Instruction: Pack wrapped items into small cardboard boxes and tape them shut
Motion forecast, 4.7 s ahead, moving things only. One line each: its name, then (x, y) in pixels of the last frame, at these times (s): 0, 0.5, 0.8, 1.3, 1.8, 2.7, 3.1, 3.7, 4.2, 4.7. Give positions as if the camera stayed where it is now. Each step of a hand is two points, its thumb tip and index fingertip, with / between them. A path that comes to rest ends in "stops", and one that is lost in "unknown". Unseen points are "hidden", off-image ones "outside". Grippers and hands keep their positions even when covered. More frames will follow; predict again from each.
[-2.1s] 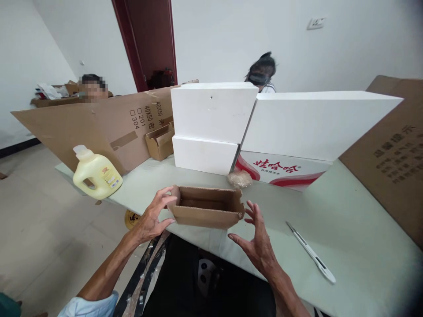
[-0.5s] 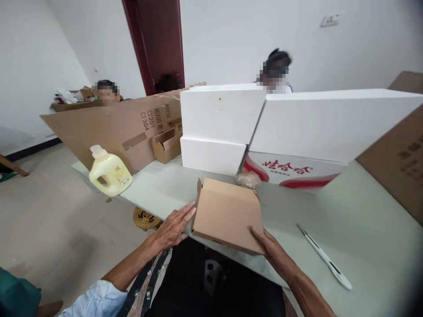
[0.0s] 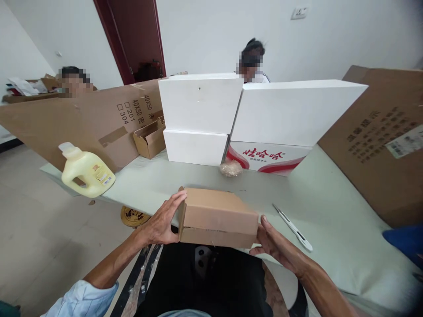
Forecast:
small brown cardboard box: (218, 218) (208, 201) (207, 200) (210, 201) (209, 205) (208, 204) (208, 205) (209, 205) (209, 204) (204, 202)
white utility knife: (293, 228) (293, 228) (284, 219) (215, 198) hidden (194, 201) (200, 201) (211, 201) (224, 198) (260, 214)
strip of clear tape: hidden (203, 193) (202, 191) (205, 194) (210, 200) (209, 199) (210, 199) (210, 199) (204, 198) (202, 202)
left hand: (185, 234)/(188, 194) (185, 220)/(174, 178) (185, 218)/(182, 185) (186, 221)/(186, 193) (187, 226)/(189, 203) (186, 226)/(189, 202) (188, 228)/(190, 203) (187, 228)/(190, 204) (184, 227)/(186, 204) (182, 226)/(181, 194)
right hand: (259, 213)/(235, 222) (269, 217)/(270, 215) (287, 223)/(290, 228) (261, 207)/(256, 204) (231, 208)/(226, 209) (229, 202)/(235, 210) (229, 201)/(230, 207) (228, 199)/(234, 208) (233, 195)/(248, 206) (264, 214)/(266, 218)

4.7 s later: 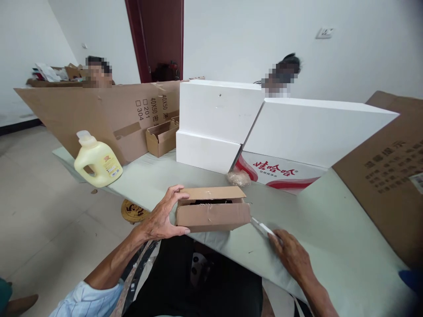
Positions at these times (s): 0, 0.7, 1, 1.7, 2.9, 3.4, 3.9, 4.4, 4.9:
small brown cardboard box: (212, 210) (210, 208) (213, 209) (214, 210) (214, 211) (213, 211) (214, 212) (211, 216) (211, 221)
white utility knife: (267, 231) (276, 243) stops
strip of clear tape: (210, 210) (208, 206) (211, 206) (207, 204) (208, 208) (208, 208) (207, 209) (200, 194) (209, 206)
left hand: (187, 230)/(189, 198) (194, 210)/(199, 198) (203, 215)/(207, 203) (208, 208)/(209, 205) (205, 209)/(205, 216) (205, 210)/(204, 218) (205, 209)/(204, 216) (194, 195)/(193, 201) (204, 205)/(207, 210)
right hand: (270, 231)/(272, 235) (222, 215)/(221, 201) (222, 211)/(220, 199) (222, 209)/(219, 200) (222, 211)/(219, 203) (222, 212)/(219, 204) (221, 214)/(220, 205) (222, 222)/(222, 206) (223, 229)/(228, 208)

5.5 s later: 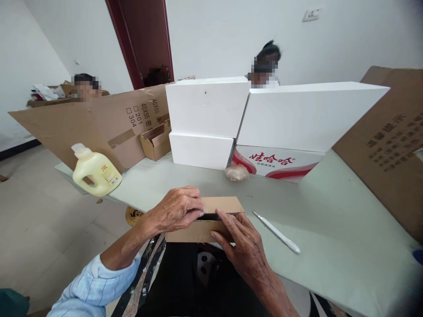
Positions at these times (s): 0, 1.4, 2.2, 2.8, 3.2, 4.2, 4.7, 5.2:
small brown cardboard box: (205, 220) (203, 225) (214, 219) (203, 224) (212, 214) (217, 209) (215, 210) (209, 210)
left hand: (202, 208)/(202, 216) (208, 161)/(206, 166) (242, 176)/(240, 177) (243, 172)/(247, 171) (189, 191)/(193, 198) (202, 211)/(205, 191) (179, 223)/(191, 182) (185, 227)/(187, 181)
right hand: (217, 227)/(216, 208) (217, 235)/(217, 215) (214, 229)/(215, 214) (209, 232)/(212, 211) (228, 212)/(226, 195) (230, 224)/(237, 234) unknown

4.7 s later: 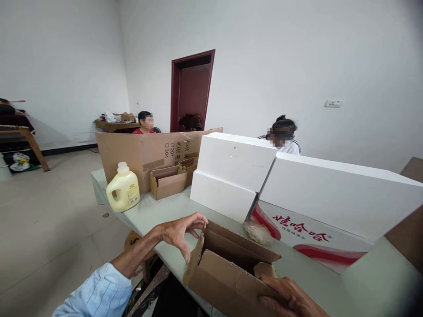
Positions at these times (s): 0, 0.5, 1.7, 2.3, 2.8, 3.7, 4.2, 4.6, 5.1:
small brown cardboard box: (230, 271) (220, 266) (227, 280) (228, 270) (241, 278) outside (402, 264) (401, 267) (391, 264)
left hand: (190, 272)/(208, 227) (193, 280)/(203, 224) (190, 285)/(188, 230) (200, 244)/(178, 211) (210, 245)/(188, 206) (204, 277)/(201, 271) unknown

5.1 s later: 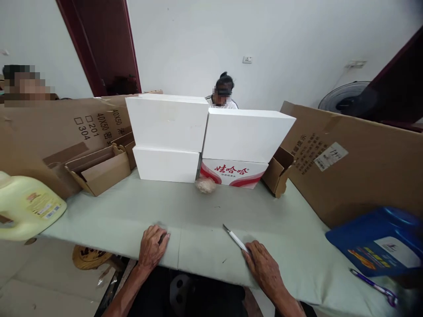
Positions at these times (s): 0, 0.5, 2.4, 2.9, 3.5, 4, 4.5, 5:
small brown cardboard box: (100, 170) (100, 170) (104, 166) (108, 186) (167, 228) (177, 224) (193, 234) (199, 235)
white utility knife: (238, 241) (275, 248) (274, 257) stops
left hand: (166, 233)/(167, 236) (168, 229)/(169, 232) (103, 171)/(101, 162) (96, 196)/(99, 195) (141, 237)/(142, 221) (145, 249)/(140, 205) (157, 258)/(154, 207) (150, 254)/(164, 239)
right hand: (244, 251)/(244, 252) (276, 253)/(278, 255) unknown

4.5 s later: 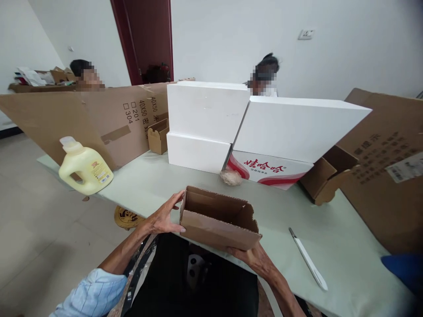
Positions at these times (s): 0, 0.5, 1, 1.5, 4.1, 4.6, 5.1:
small brown cardboard box: (219, 220) (224, 222) (220, 232) (214, 214) (213, 216) (216, 216) (208, 217)
white utility knife: (309, 260) (309, 260) (309, 260) hidden (263, 209) (289, 258) (289, 258)
left hand: (185, 231)/(185, 189) (178, 228)/(193, 217) (179, 252)/(188, 199) (185, 233)/(185, 189) (185, 238)/(186, 213) (191, 245)/(189, 195) (191, 205)/(194, 198)

